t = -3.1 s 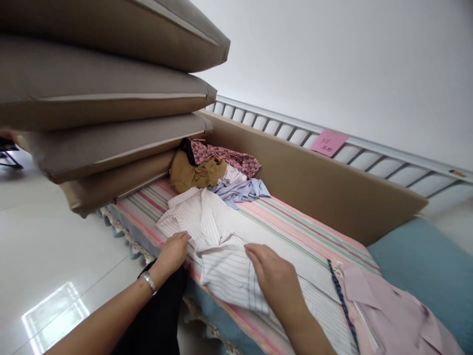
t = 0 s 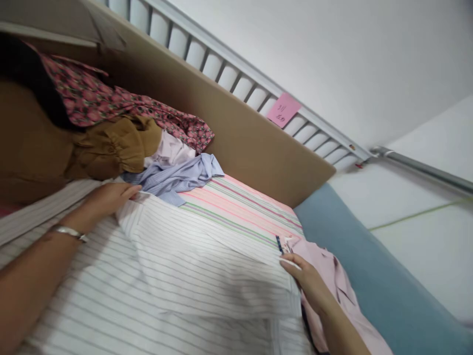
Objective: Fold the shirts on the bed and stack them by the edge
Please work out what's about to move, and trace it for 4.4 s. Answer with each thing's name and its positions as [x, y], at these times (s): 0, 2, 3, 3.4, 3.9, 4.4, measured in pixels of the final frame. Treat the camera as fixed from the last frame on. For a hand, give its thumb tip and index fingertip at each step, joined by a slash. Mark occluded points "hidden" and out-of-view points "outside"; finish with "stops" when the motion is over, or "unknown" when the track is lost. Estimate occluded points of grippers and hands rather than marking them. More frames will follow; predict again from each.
white pinstriped shirt: [166, 281] [164, 288] [119, 278] [113, 303] [132, 294] [137, 286]
left hand: [137, 189]/[133, 194] [216, 328]/[215, 283] [157, 280]/[162, 242] [150, 262]/[160, 243] [182, 330]/[194, 293] [162, 293]/[171, 269]

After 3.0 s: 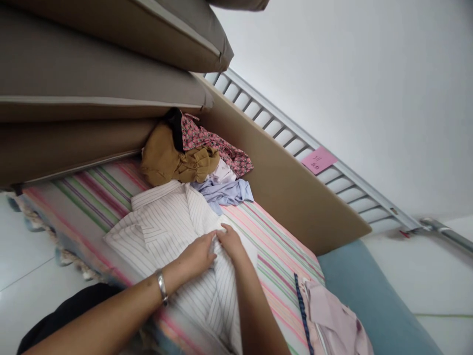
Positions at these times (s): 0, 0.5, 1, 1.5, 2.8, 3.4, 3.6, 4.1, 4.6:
white pinstriped shirt: [188, 247] [189, 258] [191, 261] [190, 260] [235, 300] [247, 313] [237, 298] [246, 309] [240, 303]
left hand: [213, 255]/[216, 234] [211, 243]/[215, 234] [227, 292]/[234, 274] [210, 268]/[215, 256] outside/[239, 347] [248, 317]/[246, 301] [247, 294]/[243, 278] [261, 314]/[259, 317] [255, 285]/[252, 288]
right hand: [219, 232]/[223, 227] [210, 332]/[213, 305] [265, 303]/[261, 299] [249, 269]/[244, 274] [285, 296]/[279, 298] [292, 319]/[288, 301] [271, 324]/[274, 304] [274, 323]/[273, 300] [272, 312]/[267, 293]

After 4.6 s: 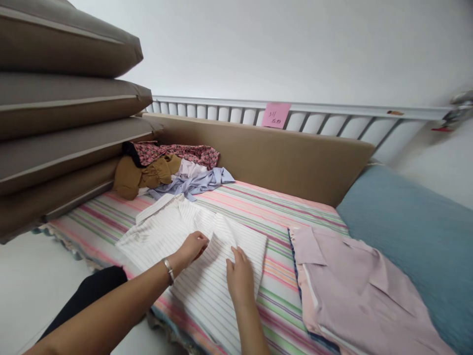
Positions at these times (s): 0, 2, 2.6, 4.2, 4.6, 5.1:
white pinstriped shirt: [196, 256] [197, 249] [211, 265] hidden [171, 259] [175, 254]
left hand: [209, 239]/[209, 243] [151, 205]/[150, 207] [225, 279]/[229, 272] unknown
right hand: [232, 259]/[232, 247] [191, 270]/[195, 252] [246, 254]/[239, 250] [243, 257]/[244, 254] [210, 260]/[214, 260] [206, 250]/[211, 244]

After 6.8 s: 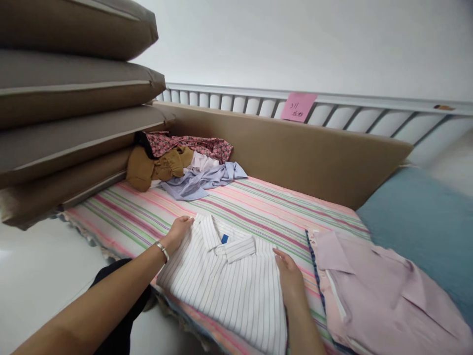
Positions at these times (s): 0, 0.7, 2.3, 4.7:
white pinstriped shirt: [225, 281] [223, 278] [223, 281] [369, 298]
left hand: [196, 219]/[191, 226] [230, 263]/[233, 247] [226, 265]/[232, 245] [366, 268]/[363, 248]
right hand: [276, 255]/[272, 250] [269, 259]/[274, 259] [247, 262]/[258, 251] outside

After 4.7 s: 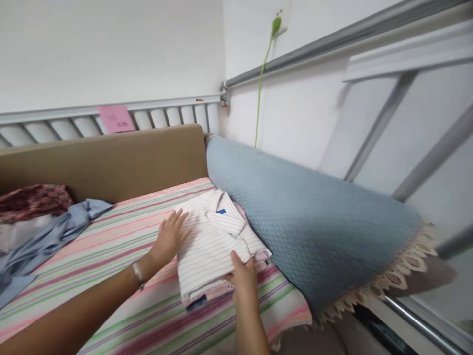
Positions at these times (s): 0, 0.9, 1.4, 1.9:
left hand: [190, 231]/[188, 215] outside outside outside
right hand: [233, 250]/[239, 243] [237, 264]/[245, 255] [171, 259]/[180, 237] [194, 238]/[188, 228]

